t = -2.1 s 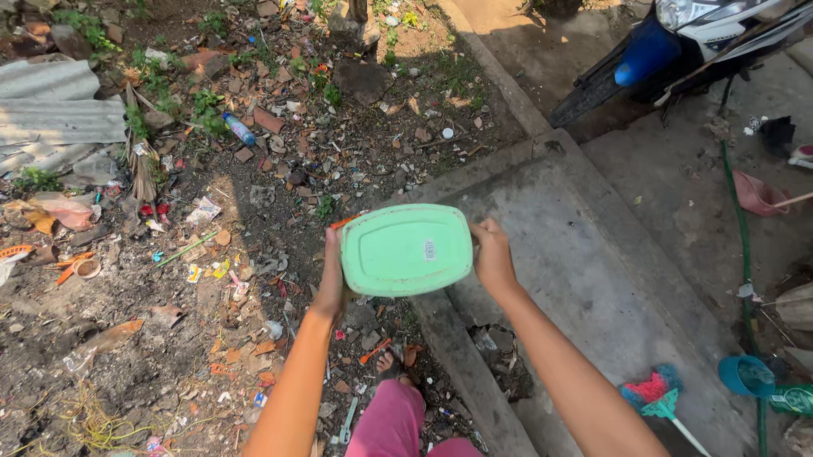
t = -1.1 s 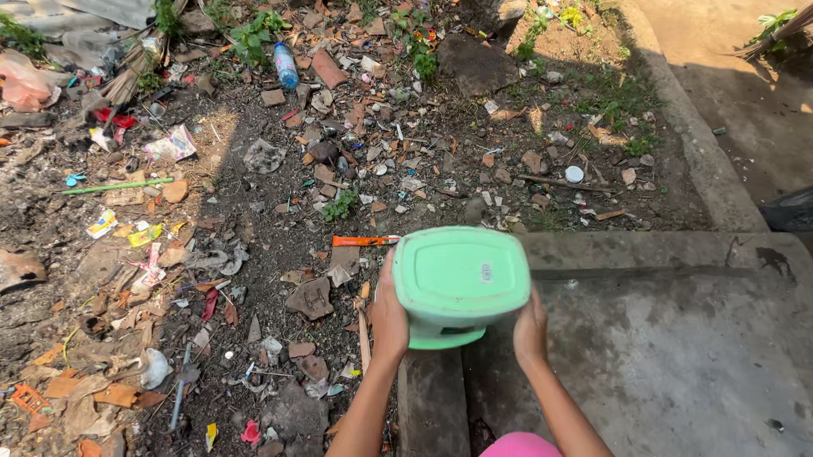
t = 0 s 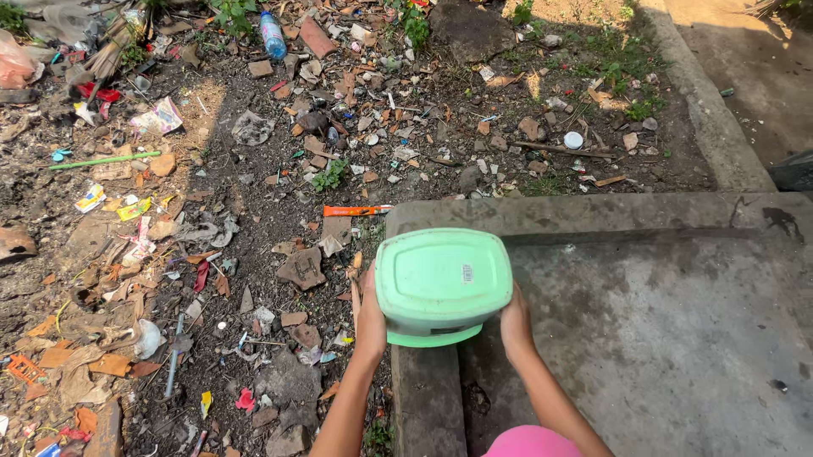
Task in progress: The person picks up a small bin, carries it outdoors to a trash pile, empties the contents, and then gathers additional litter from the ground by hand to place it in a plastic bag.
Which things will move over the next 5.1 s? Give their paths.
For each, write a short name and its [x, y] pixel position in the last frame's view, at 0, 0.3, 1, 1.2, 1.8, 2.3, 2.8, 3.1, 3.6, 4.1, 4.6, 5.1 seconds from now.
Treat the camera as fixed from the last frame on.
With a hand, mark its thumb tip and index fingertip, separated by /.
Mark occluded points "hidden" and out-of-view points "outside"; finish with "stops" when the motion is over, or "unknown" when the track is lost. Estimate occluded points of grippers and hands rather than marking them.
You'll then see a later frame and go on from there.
green plastic bin: [442, 284] [455, 251] [445, 300] [467, 268] [470, 265] [448, 263] [464, 311] [467, 315] [583, 321] [649, 364] stops
left hand: [375, 275]/[375, 252] [365, 248]/[370, 213] [372, 278]/[386, 257] [372, 255]/[385, 231] [369, 265]/[377, 239] [353, 240]/[367, 231] [378, 305]/[381, 274] [381, 313]/[374, 275] [494, 281]/[505, 266] [515, 272]/[511, 248] [649, 286]/[644, 240] [688, 308]/[675, 244]
right hand: [515, 282]/[506, 270] [525, 281]/[519, 265] [518, 304]/[502, 298] [535, 292]/[520, 285] [529, 290]/[517, 282] [544, 279]/[529, 258] [539, 300]/[526, 290] [544, 304]/[533, 291] [653, 352]/[644, 330] outside outside outside

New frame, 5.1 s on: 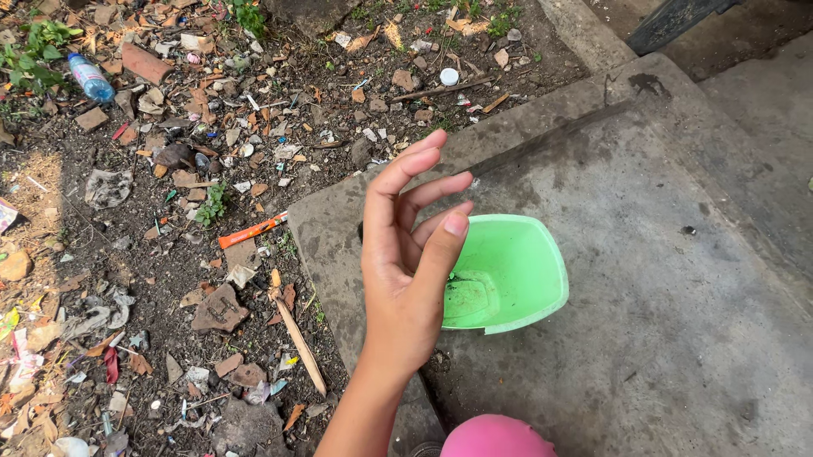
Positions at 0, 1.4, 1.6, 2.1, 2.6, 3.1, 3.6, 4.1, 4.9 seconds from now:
green plastic bin: [499, 273] [477, 236] [460, 211] hidden hidden hidden hidden hidden outside
left hand: [459, 214]/[430, 153] [374, 214]/[389, 223] [318, 156]/[354, 188] unknown
right hand: [664, 291]/[704, 279] [545, 215]/[565, 212] [573, 174]/[592, 181] unknown

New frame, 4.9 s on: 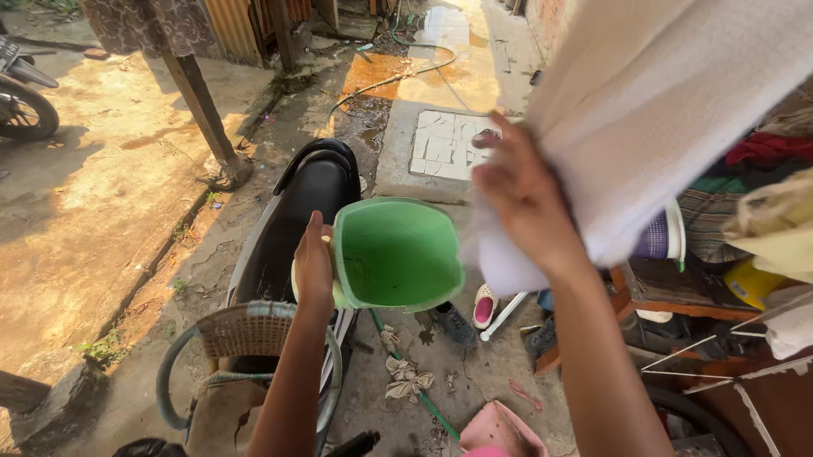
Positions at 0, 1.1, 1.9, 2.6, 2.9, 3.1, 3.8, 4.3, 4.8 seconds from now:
green plastic bin: [395, 254] [430, 111] [444, 59] [464, 21] [477, 16] [487, 13] [543, 14] [573, 16] [597, 59]
left hand: [313, 215]/[335, 238] [380, 105]/[388, 112] [405, 49]/[408, 57] [433, 11]/[439, 18] [453, 4]/[459, 12] outside/[472, 8] outside/[533, 6] [576, 2]/[574, 11] [608, 42]/[605, 51]
right hand: [479, 183]/[490, 124] [472, 94]/[470, 104] [482, 50]/[481, 58] [494, 15]/[491, 22] [506, 14]/[503, 19] [514, 14]/[511, 20] [563, 20]/[557, 27] [580, 21]/[580, 28] [592, 70]/[591, 77]

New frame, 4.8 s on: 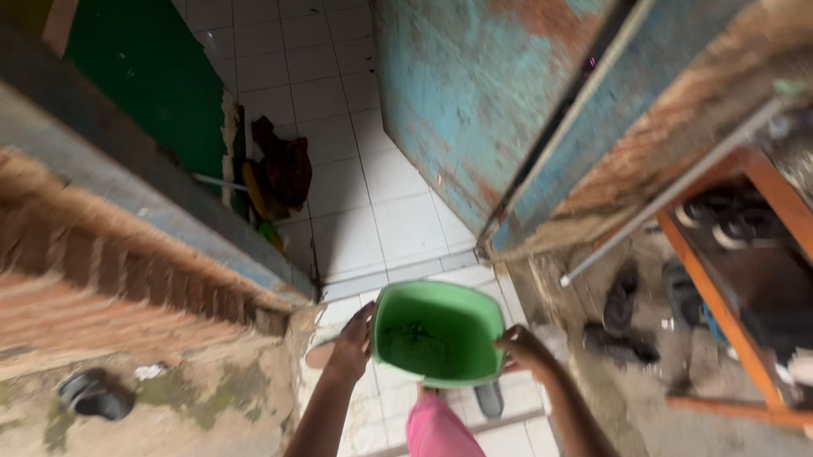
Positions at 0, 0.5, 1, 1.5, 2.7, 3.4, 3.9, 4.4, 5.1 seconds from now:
green plastic bin: [438, 333] [364, 226] [328, 220] hidden hidden hidden hidden hidden hidden
clear plastic bag: hidden hidden hidden [547, 342] [532, 328] outside outside outside outside
left hand: [368, 307]/[379, 308] [349, 237]/[356, 234] [372, 203]/[375, 201] [498, 275]/[501, 279] [526, 360]/[505, 356] outside outside outside outside
right hand: [496, 345]/[505, 342] [391, 239]/[399, 237] [359, 229]/[361, 224] [522, 326]/[542, 336] [557, 381]/[562, 384] outside outside outside outside

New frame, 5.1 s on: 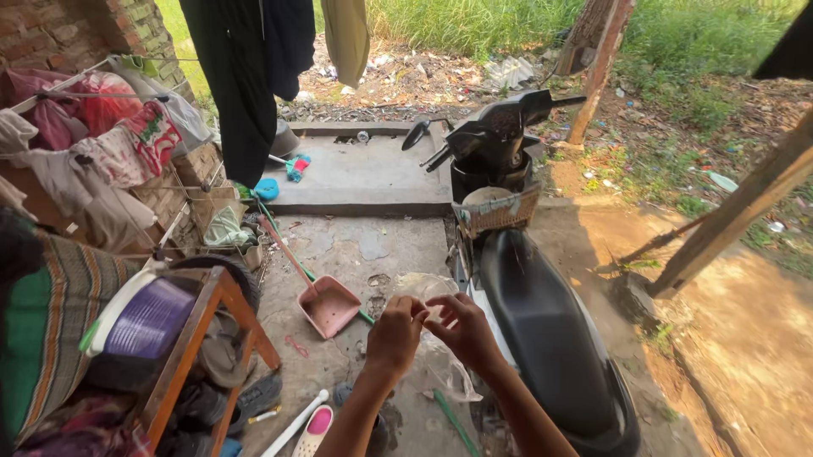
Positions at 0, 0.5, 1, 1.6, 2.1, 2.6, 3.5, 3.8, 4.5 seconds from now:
clear plastic bag: [436, 336] [397, 174] [400, 109] [401, 69] [378, 46] [364, 20] [344, 2] outside [339, 6]
left hand: [426, 310]/[420, 309] [415, 113]/[412, 110] [407, 34]/[405, 34] [388, 59]/[390, 60] [369, 47]/[370, 48] [353, 22]/[353, 22] [326, 2]/[326, 4] outside [324, 9]/[325, 11]
right hand: [425, 319]/[430, 297] [402, 142]/[405, 144] [398, 74]/[401, 80] [406, 59]/[409, 61] [390, 41]/[392, 42] [369, 17]/[371, 18] outside outside [351, 11]/[352, 10]

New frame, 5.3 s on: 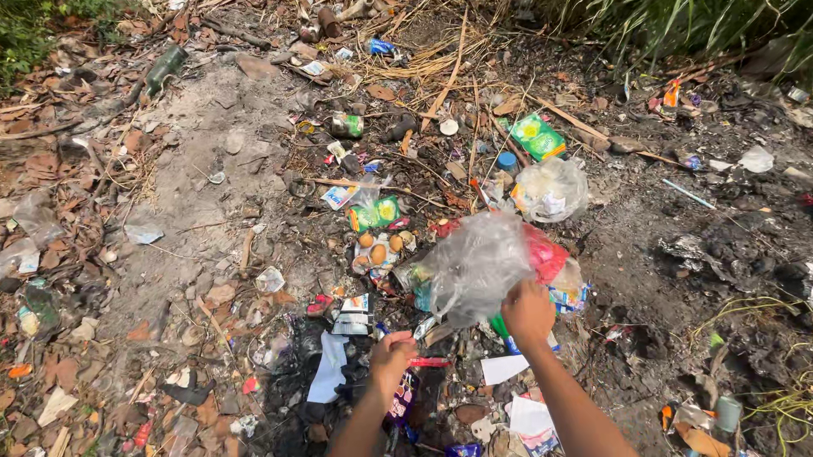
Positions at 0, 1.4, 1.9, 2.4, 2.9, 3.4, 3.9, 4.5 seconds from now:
clear plastic bag: [476, 267] [466, 304] stops
bunch of black plastic, paper and wrappers: [360, 374] [358, 368] [379, 346] [497, 258] [501, 271] [495, 265] [508, 271] [525, 283]
left hand: [408, 344]/[411, 335] [352, 385]/[323, 368] [366, 359]/[351, 341] [458, 266]/[462, 259] [476, 297]/[481, 287] [463, 287]/[456, 279] [441, 297]/[446, 283] [408, 300]/[412, 293]
right hand: [511, 297]/[516, 294] [373, 401]/[384, 350] [399, 359]/[400, 337] [524, 271]/[523, 248] [505, 302]/[529, 254] [504, 295]/[523, 273] [529, 288]/[547, 268] [489, 269]/[493, 254]

